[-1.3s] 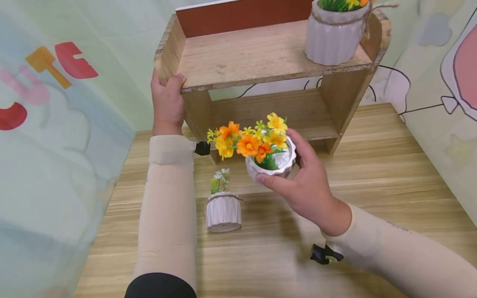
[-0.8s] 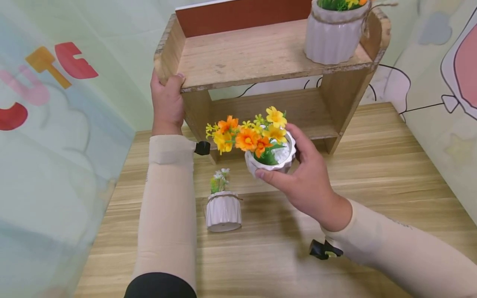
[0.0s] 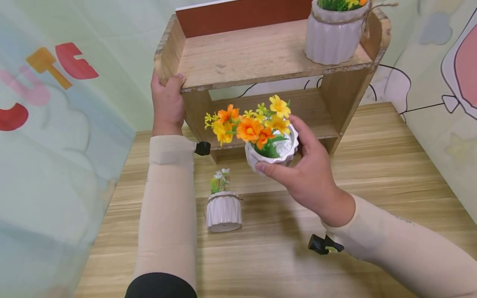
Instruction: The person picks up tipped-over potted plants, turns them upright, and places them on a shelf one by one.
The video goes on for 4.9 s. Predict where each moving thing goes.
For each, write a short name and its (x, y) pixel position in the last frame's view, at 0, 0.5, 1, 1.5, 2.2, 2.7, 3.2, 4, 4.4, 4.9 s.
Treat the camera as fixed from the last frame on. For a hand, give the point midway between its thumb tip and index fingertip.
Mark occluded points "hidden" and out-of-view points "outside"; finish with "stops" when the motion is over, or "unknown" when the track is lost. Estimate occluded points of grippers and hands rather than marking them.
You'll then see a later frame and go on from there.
white pot with orange and yellow flowers: (270, 145) (269, 142) (269, 141) (269, 138) (270, 134) (271, 129) (269, 127) (270, 118) (268, 113) (267, 108)
right hand: (259, 140) (258, 139) (257, 136) (257, 135) (258, 128) (259, 124) (257, 121) (257, 113) (256, 109) (254, 104)

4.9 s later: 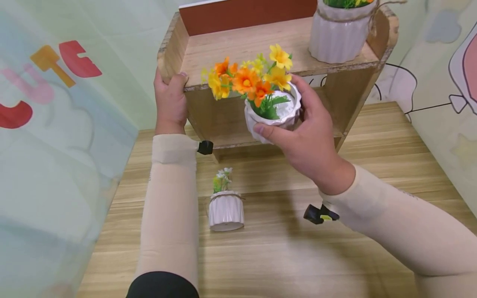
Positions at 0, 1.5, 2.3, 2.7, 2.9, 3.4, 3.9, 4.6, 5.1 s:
white pot with orange and yellow flowers: (271, 107) (275, 86) (278, 74) (281, 68) (281, 67) (280, 64) (280, 57) (281, 49) (282, 45)
right hand: (258, 103) (263, 80) (264, 66) (266, 60) (266, 60) (266, 58) (266, 53) (269, 41) (271, 35)

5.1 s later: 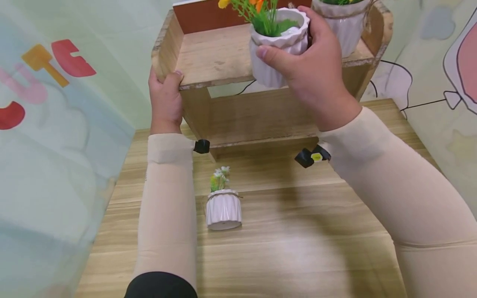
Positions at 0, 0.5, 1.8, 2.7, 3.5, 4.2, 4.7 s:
white pot with orange and yellow flowers: (277, 42) (279, 41) (278, 38) (276, 37) (275, 35) stops
right hand: (265, 32) (265, 32) (265, 29) (263, 26) (260, 25) stops

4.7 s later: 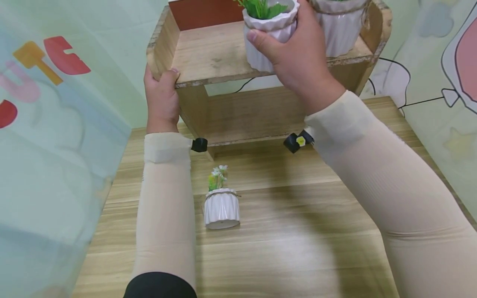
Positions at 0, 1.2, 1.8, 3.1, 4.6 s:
right hand: (255, 21) (254, 17) (254, 17) (258, 26) (266, 34)

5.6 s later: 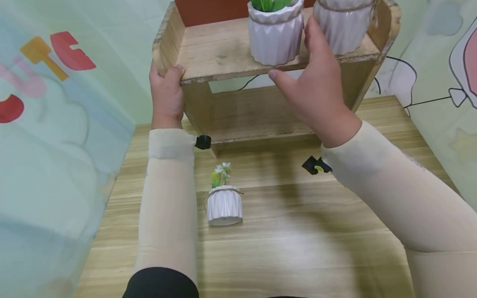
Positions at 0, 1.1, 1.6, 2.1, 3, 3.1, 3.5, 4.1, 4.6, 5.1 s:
right hand: (278, 45) (261, 85) (251, 104) (241, 125) (236, 152) (236, 156) (234, 165) (232, 178) (232, 185) (231, 189)

